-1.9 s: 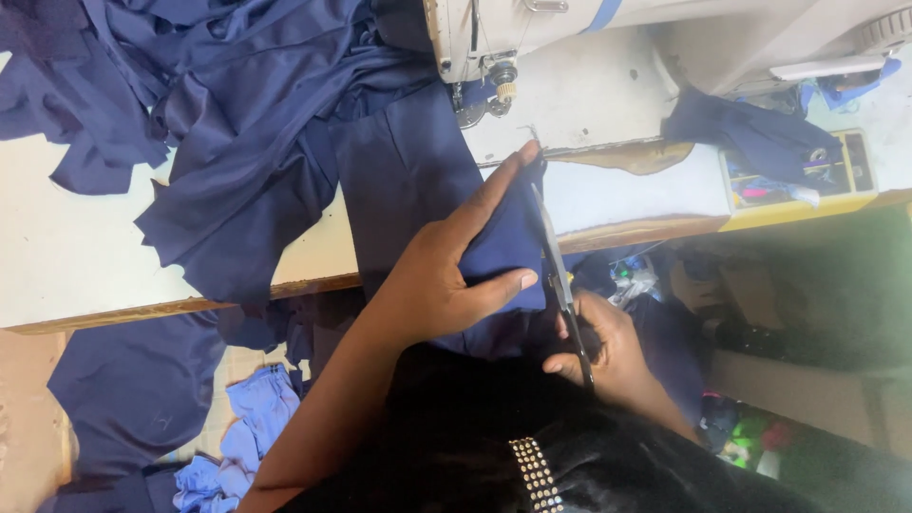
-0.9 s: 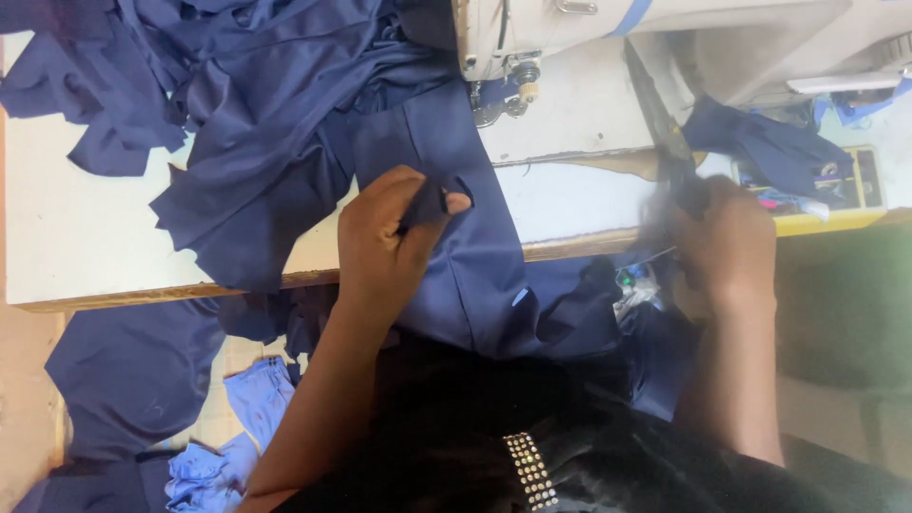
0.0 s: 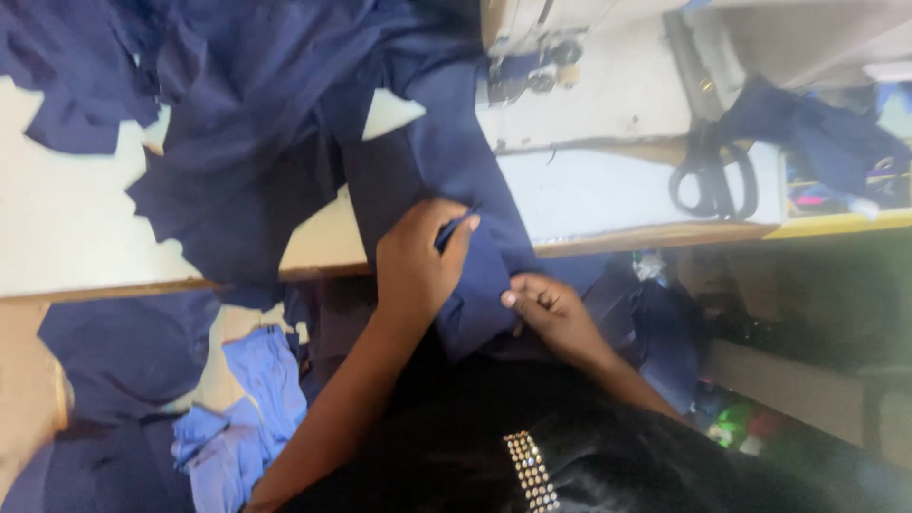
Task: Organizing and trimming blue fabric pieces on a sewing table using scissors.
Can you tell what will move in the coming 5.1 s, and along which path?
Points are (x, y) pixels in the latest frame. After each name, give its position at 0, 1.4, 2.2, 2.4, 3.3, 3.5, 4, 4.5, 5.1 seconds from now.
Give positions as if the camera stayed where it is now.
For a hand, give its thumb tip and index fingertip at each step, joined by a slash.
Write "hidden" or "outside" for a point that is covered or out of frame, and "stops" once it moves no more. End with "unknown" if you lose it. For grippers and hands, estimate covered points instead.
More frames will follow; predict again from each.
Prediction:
long navy fabric panel: (425, 178) (434, 167) (485, 207) (509, 195) (527, 185) (527, 187) (504, 184) (458, 157) (461, 132)
small navy fabric piece: (475, 289) (507, 279) (537, 193) (549, 165) (558, 156) (558, 156) (534, 152) (480, 151) (487, 129)
left hand: (476, 220)/(464, 210) (504, 236)/(518, 196) (514, 179)/(513, 133) (513, 146)/(515, 101) (518, 135)/(524, 88) (519, 140)/(525, 94) (493, 125)/(520, 81) (451, 113)/(509, 102) (505, 181)/(504, 175)
right hand: (507, 297)/(500, 300) (533, 288)/(535, 281) (590, 190)/(592, 194) (710, 125)/(709, 122) (833, 126)/(835, 98) (797, 87)/(887, 55) (858, 109)/(885, 96) (498, 248)/(497, 233) (505, 295)/(517, 233)

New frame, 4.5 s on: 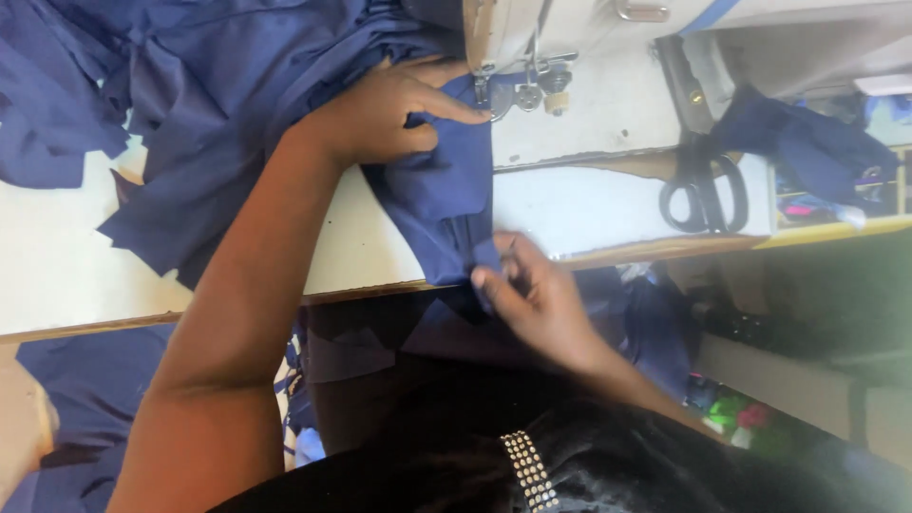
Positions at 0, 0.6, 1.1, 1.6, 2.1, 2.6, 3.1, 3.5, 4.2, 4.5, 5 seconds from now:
long navy fabric panel: (435, 185) (434, 154) (437, 156) (435, 144) (483, 211) (464, 193) (460, 191) (438, 164) hidden hidden hidden
small navy fabric piece: (459, 171) (465, 147) (467, 142) (457, 100) hidden hidden hidden hidden hidden hidden hidden
long chalk-marked navy fabric panel: hidden hidden hidden hidden hidden hidden hidden hidden (500, 298) (559, 283) (502, 295)
left hand: (426, 132)/(487, 119) (485, 200)/(485, 193) (502, 228)/(495, 199) (488, 164)/(490, 132) (453, 146)/(488, 113) (449, 80)/(479, 106) (433, 79)/(471, 101) (499, 245)/(489, 233) (442, 337)/(455, 366) (580, 372)/(579, 367) (395, 290)/(408, 292)
right hand: (481, 272)/(479, 255) (490, 315)/(500, 251) (493, 326)/(499, 262) (499, 272)/(494, 222) (646, 179)/(641, 163) (822, 116)/(892, 69) (821, 139)/(852, 102) (854, 124)/outside (545, 288)/(548, 272) (506, 343)/(523, 328) (564, 395)/(530, 409)

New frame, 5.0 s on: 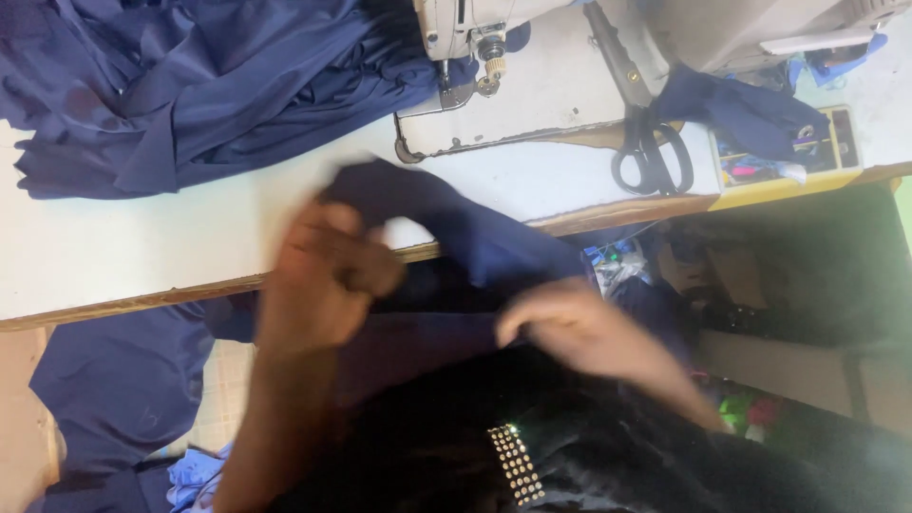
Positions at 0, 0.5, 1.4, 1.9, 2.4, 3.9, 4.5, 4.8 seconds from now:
long chalk-marked navy fabric panel: (463, 228) (367, 179) (313, 201) (298, 203) (409, 185) (331, 182) (298, 172) (290, 214)
left hand: (367, 218)/(380, 226) outside (293, 238)/(308, 255) (348, 268)/(366, 287) (340, 188)/(359, 194) (156, 58)/(166, 28) (236, 107)/(229, 110) (237, 98)/(212, 88)
right hand: (529, 326)/(498, 339) (738, 251)/(722, 243) (463, 336)/(460, 316) (360, 278)/(355, 244) (557, 197)/(548, 184) (399, 360)/(410, 363) (364, 257)/(352, 199) (309, 277)/(354, 263)

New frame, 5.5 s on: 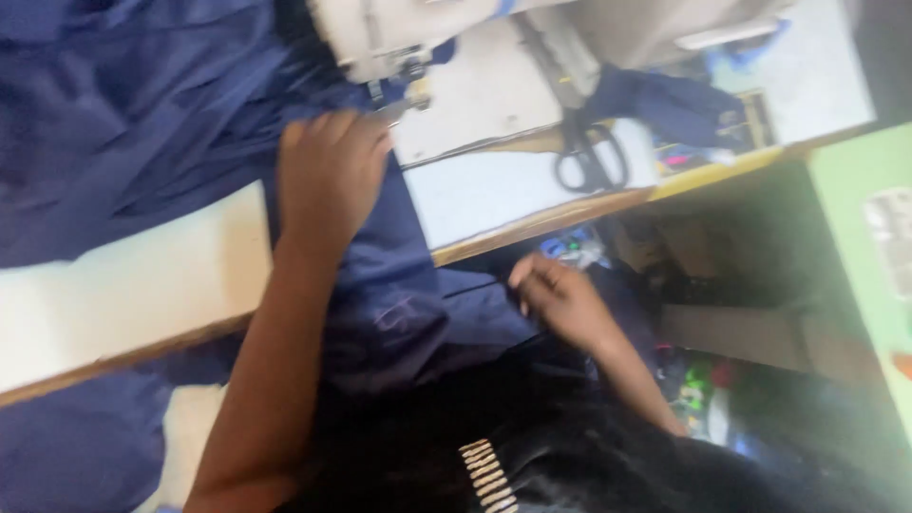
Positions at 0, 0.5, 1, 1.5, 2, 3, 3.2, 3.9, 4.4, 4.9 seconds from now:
long chalk-marked navy fabric panel: (382, 271) (391, 260) (310, 235) (294, 227) (326, 223) (324, 216) (326, 220) (400, 196) (401, 185) (403, 186)
small navy fabric piece: (670, 108) (693, 62) (436, 285) (370, 294) (395, 277) (406, 272) (408, 277) (423, 155) (423, 144) (422, 146)
left hand: (389, 149)/(391, 131) (386, 186)/(370, 138) (486, 275)/(477, 249) (387, 230)/(375, 223) (403, 218)/(385, 212) (410, 188)/(416, 177) (417, 214)/(421, 202) (398, 150)/(383, 109) (396, 138)/(384, 98) (393, 147)/(388, 102)
right hand: (528, 271)/(521, 280) (785, 55)/(769, 36) (485, 268)/(468, 259) (427, 284)/(425, 288) (434, 302)/(435, 306) (440, 287)/(444, 291) (442, 295)/(450, 294) (634, 41)/(662, 17) (656, 55)/outside (653, 53)/(673, 3)

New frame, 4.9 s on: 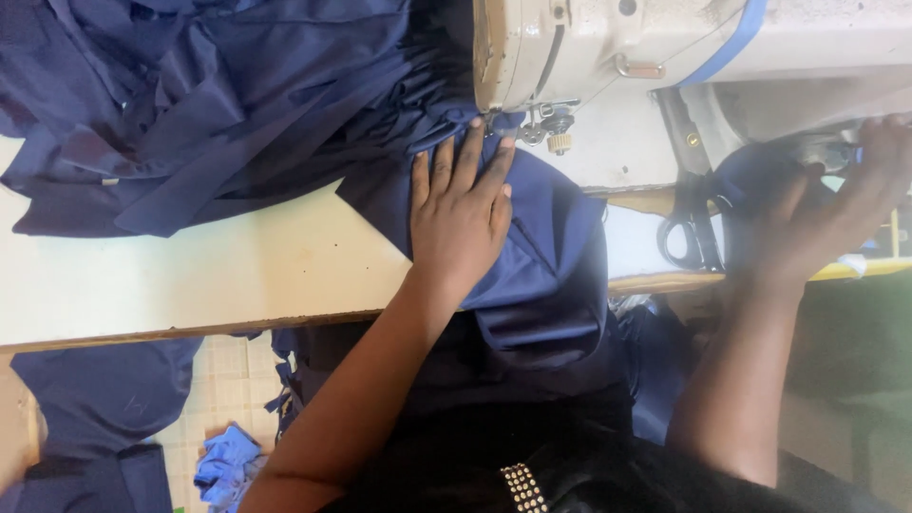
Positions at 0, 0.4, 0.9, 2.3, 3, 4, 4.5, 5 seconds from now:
long chalk-marked navy fabric panel: (506, 235) (482, 251) (443, 274) (443, 242) (437, 232) (403, 188) hidden hidden
small navy fabric piece: (544, 207) (511, 208) (470, 215) (467, 145) hidden hidden hidden hidden
long navy fabric panel: hidden hidden hidden hidden hidden hidden (541, 433) (444, 332)
left hand: (502, 188)/(510, 143) (469, 175)/(500, 138) (457, 179)/(500, 154) (483, 204)/(497, 176) (454, 132)/(487, 142) (444, 272)/(415, 275) (510, 394)/(513, 345) (103, 258)/(123, 109)
right hand: (825, 173)/(871, 129) (820, 170)/(852, 133) (465, 284)/(494, 241) (488, 284)/(490, 242) (804, 159)/(885, 133) (823, 195)/(865, 155) (545, 337)/(543, 330) (585, 335)/(567, 338)

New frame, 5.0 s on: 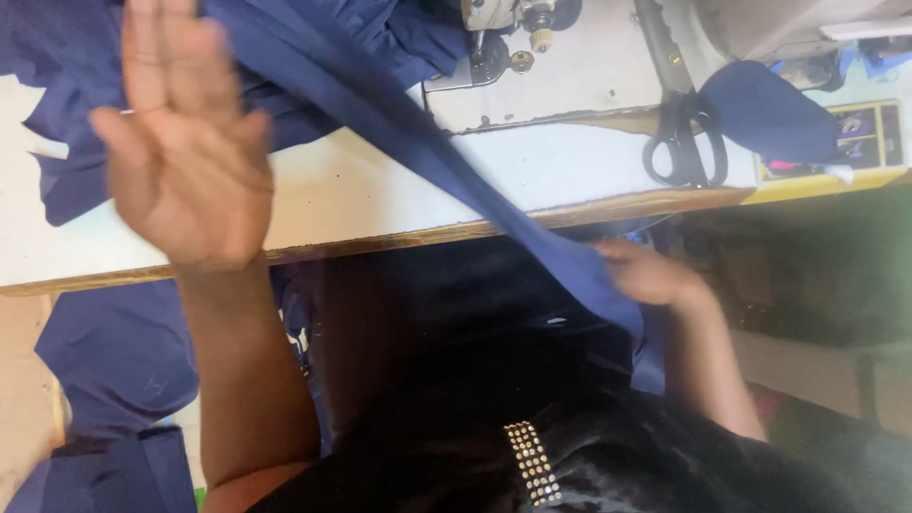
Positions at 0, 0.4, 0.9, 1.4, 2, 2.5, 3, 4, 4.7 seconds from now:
black-handled tailor scissors: (677, 90) (677, 90) (677, 90) (677, 90) (677, 90) (677, 90) (677, 90) (626, 231) (599, 244)
rounded navy fabric piece: (770, 111) (770, 111) (770, 111) (770, 111) (770, 111) (617, 189) (554, 193) (511, 188) (523, 193)
long navy fabric panel: (442, 164) (415, 158) (411, 159) (368, 252) (371, 145) (349, 138) stops
left hand: (137, 123)/(147, 1) (484, 234)/(507, 220) (573, 266)/(569, 264) (180, 195)/(181, 219) (452, 186)/(450, 137) (629, 261)/(616, 188) (551, 184)/(547, 190) (499, 126)/(511, 162) (522, 132)/(516, 183)
right hand: (586, 258)/(569, 264) (556, 263)/(563, 246) (546, 298)/(550, 262) (652, 270)/(634, 281) (875, 167)/(868, 152) (643, 167)/(642, 159) (650, 116)/(663, 67) (596, 325)/(643, 256) (581, 316)/(618, 297)

